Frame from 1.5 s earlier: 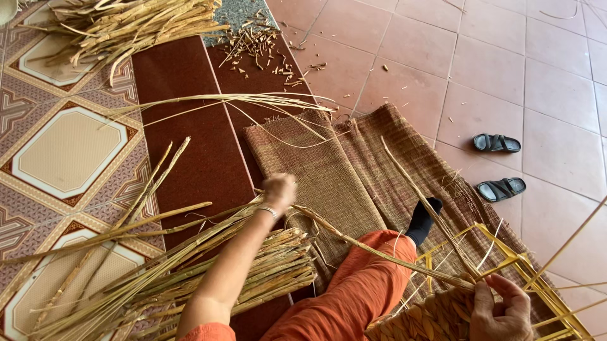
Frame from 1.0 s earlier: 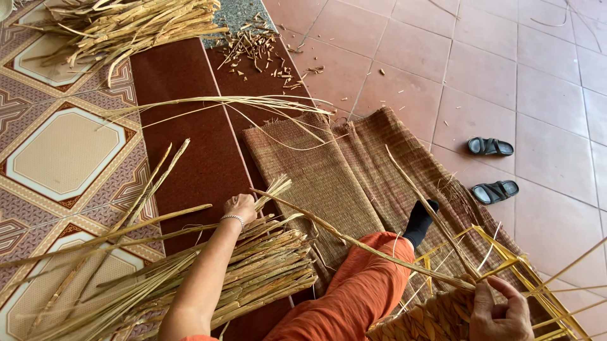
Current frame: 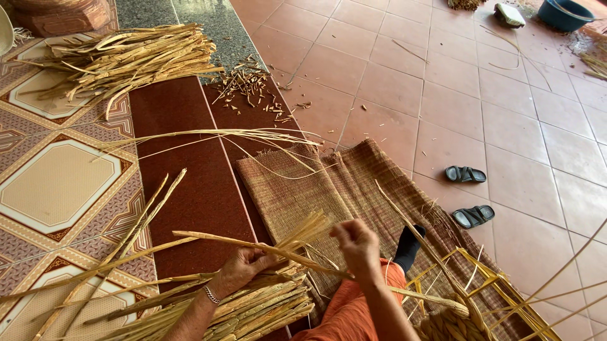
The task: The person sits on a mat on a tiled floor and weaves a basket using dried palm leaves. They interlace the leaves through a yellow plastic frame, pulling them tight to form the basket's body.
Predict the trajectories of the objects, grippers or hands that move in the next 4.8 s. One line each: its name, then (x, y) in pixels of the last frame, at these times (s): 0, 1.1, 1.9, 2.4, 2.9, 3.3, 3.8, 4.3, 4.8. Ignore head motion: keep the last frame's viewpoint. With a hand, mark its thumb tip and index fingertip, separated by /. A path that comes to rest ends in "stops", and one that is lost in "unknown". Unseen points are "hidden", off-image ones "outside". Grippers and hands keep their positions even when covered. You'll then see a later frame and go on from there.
woven basket on yellow frame: (465, 317) (465, 317) (465, 317) outside outside outside outside outside outside
bundle of thin pale strips: (237, 277) (235, 244) (273, 230) stops
single thin pale strip: hidden (537, 221) (387, 174) (479, 198) (332, 227) (437, 254) (497, 228) (508, 232) (508, 231)
left hand: (272, 261)/(277, 262) (269, 260)/(266, 261) (362, 194)/(369, 187) (366, 297)/(370, 300) (378, 291)/(383, 292) (412, 276)/(419, 270) (430, 289)/(430, 282) (441, 284)/(443, 273) (431, 269)/(431, 271)
right hand: (339, 228)/(338, 231) outside (546, 251)/(553, 229) (425, 274)/(430, 280) (470, 268)/(456, 268) (444, 265)/(438, 260) (430, 252)/(436, 255) (453, 269)/(456, 270) (461, 276)/(457, 274)

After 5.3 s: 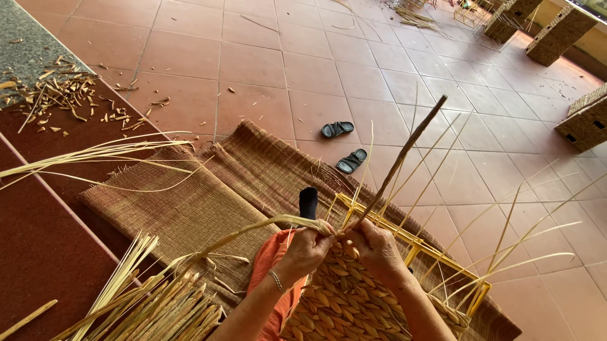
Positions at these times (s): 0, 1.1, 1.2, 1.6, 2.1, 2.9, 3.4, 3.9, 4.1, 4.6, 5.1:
woven basket on yellow frame: (375, 289) (372, 286) (373, 285) (373, 279) (367, 281) (380, 289) (391, 288) (386, 290) (385, 288) (378, 282) (391, 289)
left hand: (333, 235)/(333, 234) (344, 234)/(344, 223) (343, 230)/(348, 225) (340, 230)/(343, 231) (331, 223)/(335, 231) (341, 237)/(346, 233) (353, 225)/(348, 218) (348, 234)/(353, 233) (350, 234)/(348, 232) (348, 223)/(356, 220) (348, 225)/(346, 206)
right hand: (348, 232)/(345, 231) (358, 243)/(359, 221) (356, 242)/(353, 225) (356, 226)/(358, 232) (398, 263)/(418, 260) (382, 287)/(390, 272) (354, 247)/(354, 235) (372, 242)/(386, 248) (369, 252)/(382, 265) (369, 282)/(382, 275) (379, 335)/(384, 324)

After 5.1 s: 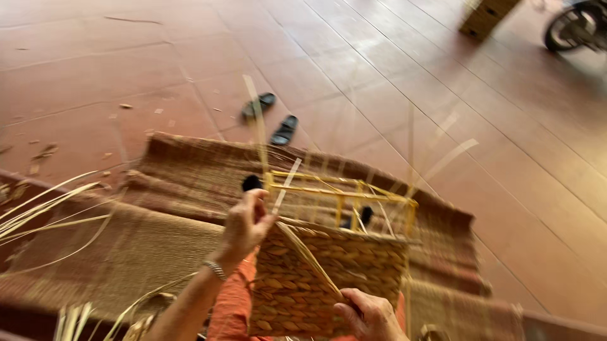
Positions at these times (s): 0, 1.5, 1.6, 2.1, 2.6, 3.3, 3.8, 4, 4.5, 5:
woven basket on yellow frame: (332, 260) (350, 265) (363, 276) (390, 295) (355, 269) (338, 257) (337, 254) (339, 253) (340, 257) (338, 258)
thick dried palm leaf strand: hidden outside outside (473, 290) (441, 246) (416, 268) (360, 265) (366, 265) (399, 246) (400, 248)
left hand: (275, 214)/(267, 195) (300, 222)/(298, 219) (311, 226)/(313, 220) (332, 237)/(335, 237) (301, 233)/(300, 232) (300, 209)/(305, 209) (316, 225)/(304, 217) (309, 210)/(309, 204) (309, 206)/(306, 202) (319, 211)/(324, 211)
right hand: (339, 306)/(342, 293) outside outside (371, 255)/(377, 252) (312, 223)/(325, 226) (331, 238)/(334, 231) (341, 208)/(346, 212) (341, 213)/(345, 213) (329, 230)/(342, 230) (345, 247)/(349, 241)

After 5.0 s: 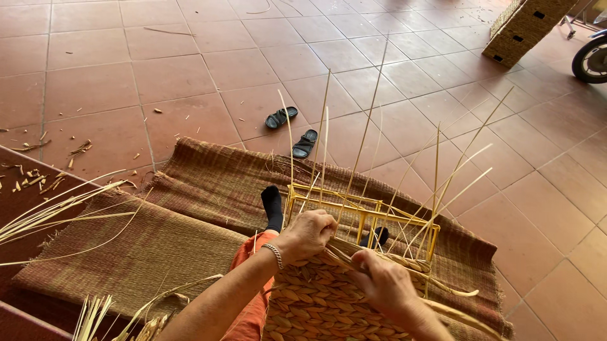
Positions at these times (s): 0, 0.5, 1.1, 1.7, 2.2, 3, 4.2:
thick dried palm leaf strand: (413, 273) (416, 247) (416, 265) (442, 292) (471, 249) (376, 286) (381, 137)
left hand: (328, 228)/(333, 229) (333, 250)/(329, 242) (331, 230)/(324, 233) (336, 225)/(336, 225) (349, 248)/(337, 243) (339, 226)/(338, 210) (340, 242)/(336, 236)
right hand: (354, 269)/(358, 262) (363, 236)/(368, 244) (339, 243)/(354, 245) (370, 258)/(368, 249) (374, 229)/(383, 234) (362, 258)/(372, 251) (356, 228)/(350, 226)

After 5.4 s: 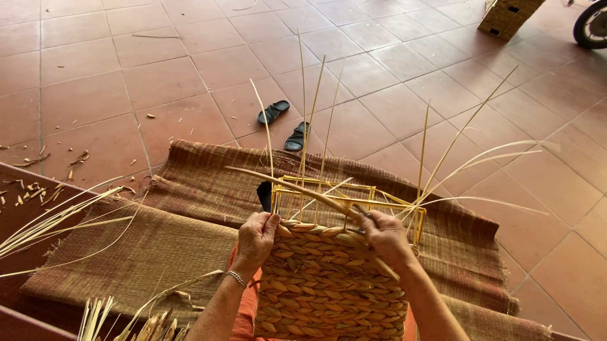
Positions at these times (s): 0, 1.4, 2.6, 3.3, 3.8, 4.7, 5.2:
thick dried palm leaf strand: (308, 192) (383, 232) (492, 291) (433, 303) (422, 298) hidden hidden
left hand: (279, 215)/(279, 224) (275, 217)/(276, 222) (360, 230)/(360, 230) (358, 233)/(360, 227) (350, 240)/(346, 239) (358, 240)/(374, 231) (369, 235)/(366, 230)
right hand: (360, 218)/(358, 224) (436, 256)/(423, 260) (389, 251)/(392, 248) (400, 233)/(405, 238) (367, 234)/(385, 237) (390, 250)/(390, 246) (384, 233)/(390, 238)

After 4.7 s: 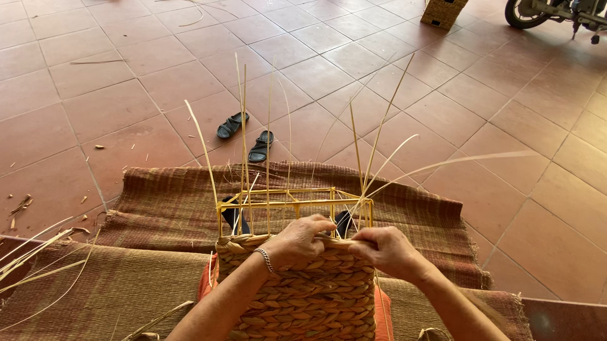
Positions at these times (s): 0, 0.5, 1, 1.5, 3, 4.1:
left hand: (321, 242)/(336, 231) (332, 235)/(329, 231) (323, 229)/(320, 233) (321, 221)/(316, 196) (326, 217)/(335, 221) (341, 242)/(339, 240)
right hand: (353, 247)/(353, 243) (346, 231)/(353, 235) (338, 236)/(359, 240) (349, 267)/(361, 241) (353, 258)/(360, 252) (359, 224)/(367, 225)

